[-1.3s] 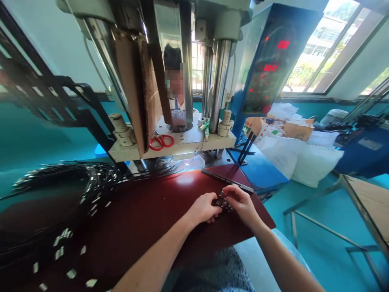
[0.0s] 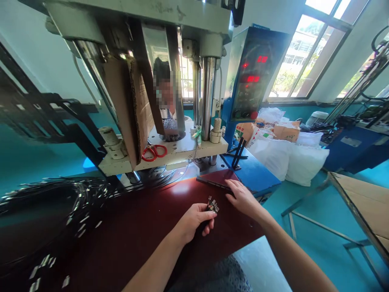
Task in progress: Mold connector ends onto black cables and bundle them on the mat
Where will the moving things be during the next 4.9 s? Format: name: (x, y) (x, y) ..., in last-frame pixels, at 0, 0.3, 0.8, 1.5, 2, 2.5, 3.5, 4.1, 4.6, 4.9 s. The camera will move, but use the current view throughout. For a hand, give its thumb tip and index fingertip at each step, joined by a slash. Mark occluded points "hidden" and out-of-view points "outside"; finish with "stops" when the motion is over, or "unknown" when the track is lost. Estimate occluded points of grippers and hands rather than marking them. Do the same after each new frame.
bunch of black cables with metal plugs: (205, 216) (201, 210) (207, 216) (206, 215) (205, 213) (204, 213) (200, 209) (198, 211) (193, 217) (194, 215)
long metal fixture bar: (219, 186) (221, 194) (213, 201) stops
left hand: (217, 213)/(214, 215) (213, 208)/(208, 212) (217, 217)/(216, 222) (213, 215)/(213, 219) (214, 213)/(210, 220) (214, 212)/(211, 217) (209, 203)/(208, 212) (207, 206)/(204, 207) (194, 197)/(194, 201) (202, 200)/(195, 202)
right hand: (227, 196)/(222, 187) (233, 208)/(230, 205) (220, 200)/(215, 213) (215, 203)/(211, 214) (219, 204)/(214, 214) (215, 206)/(209, 212) (215, 206)/(210, 199) stops

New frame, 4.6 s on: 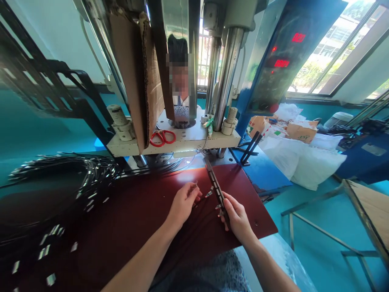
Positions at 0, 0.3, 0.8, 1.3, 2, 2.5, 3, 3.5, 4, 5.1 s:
bunch of black cables with metal plugs: (198, 208) (199, 206) (204, 206) (205, 210) (203, 209) (203, 211) (205, 211) (205, 213) (203, 214) (198, 213)
long metal fixture bar: (217, 193) (217, 193) (217, 192) (215, 193) (214, 193) (216, 193) (216, 192) (213, 194) (214, 195) (209, 195)
left hand: (201, 188)/(200, 192) (209, 193)/(202, 193) (214, 198)/(211, 206) (216, 206)/(213, 212) (212, 204)/(208, 201) (209, 196)/(204, 200) (213, 197)/(208, 202) (214, 196)/(209, 203) (206, 192)/(204, 198) (202, 192)/(202, 198)
right hand: (225, 199)/(219, 192) (225, 199)/(219, 192) (225, 200)/(218, 193) (223, 201)/(217, 194) (222, 201)/(216, 193) (223, 201)/(217, 194) (224, 200)/(218, 194) (222, 202)/(215, 194) (222, 201)/(215, 195) (217, 204)/(211, 196)

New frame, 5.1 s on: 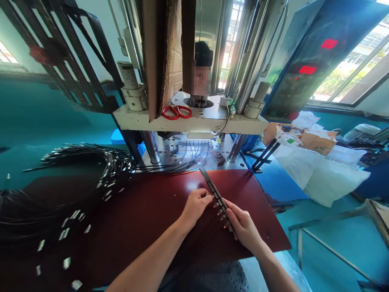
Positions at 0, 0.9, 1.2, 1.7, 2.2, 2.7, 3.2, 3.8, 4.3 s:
left hand: (213, 195)/(212, 201) (207, 191)/(202, 202) (210, 190)/(204, 200) (213, 207)/(213, 211) (196, 234)/(192, 240) (186, 231)/(186, 233) (212, 188)/(209, 192) (212, 188)/(209, 194) (216, 223)/(211, 214)
right hand: (227, 210)/(221, 200) (230, 210)/(222, 202) (230, 209)/(222, 202) (230, 208)/(223, 201) (231, 208)/(224, 201) (232, 208)/(225, 200) (232, 208)/(225, 201) (230, 208)/(222, 200) (235, 213)/(227, 204)

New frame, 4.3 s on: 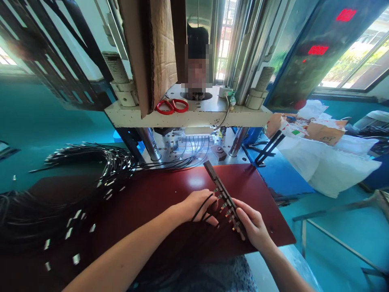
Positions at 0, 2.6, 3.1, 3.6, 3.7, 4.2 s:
bunch of black cables with metal plugs: (210, 217) (191, 191) stops
long metal fixture bar: (224, 195) (220, 207) stops
bunch of black cables with metal plugs: (191, 159) (191, 159) (191, 159) (202, 171) (202, 174) (203, 189)
long metal fixture bar: (192, 139) hidden hidden (195, 138) (193, 140) (196, 158)
left hand: (218, 219)/(213, 211) (191, 165)/(186, 166) (187, 165)/(187, 164) (200, 181)/(199, 173) (202, 174)/(206, 171) (216, 192)/(216, 200)

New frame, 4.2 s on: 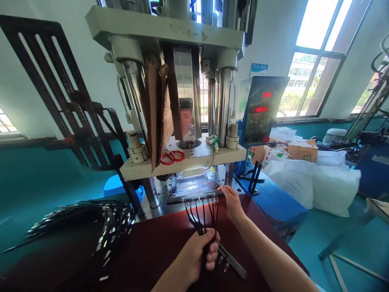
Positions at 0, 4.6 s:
bunch of black cables with metal plugs: (217, 271) (203, 206)
long metal fixture bar: (194, 197) (229, 214)
left hand: (217, 228)/(218, 237) (191, 199)/(191, 197)
right hand: (221, 186)/(219, 190) (205, 182)/(203, 181)

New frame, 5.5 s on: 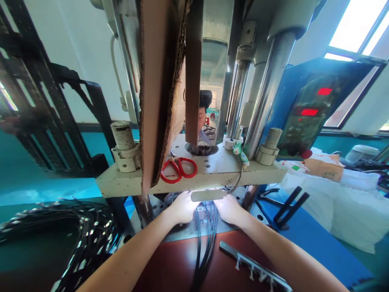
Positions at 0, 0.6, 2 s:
left hand: (194, 206)/(207, 197) (210, 202)/(211, 192) (195, 205)/(196, 191)
right hand: (217, 201)/(210, 194) (212, 203)/(207, 199) (201, 195)/(194, 197)

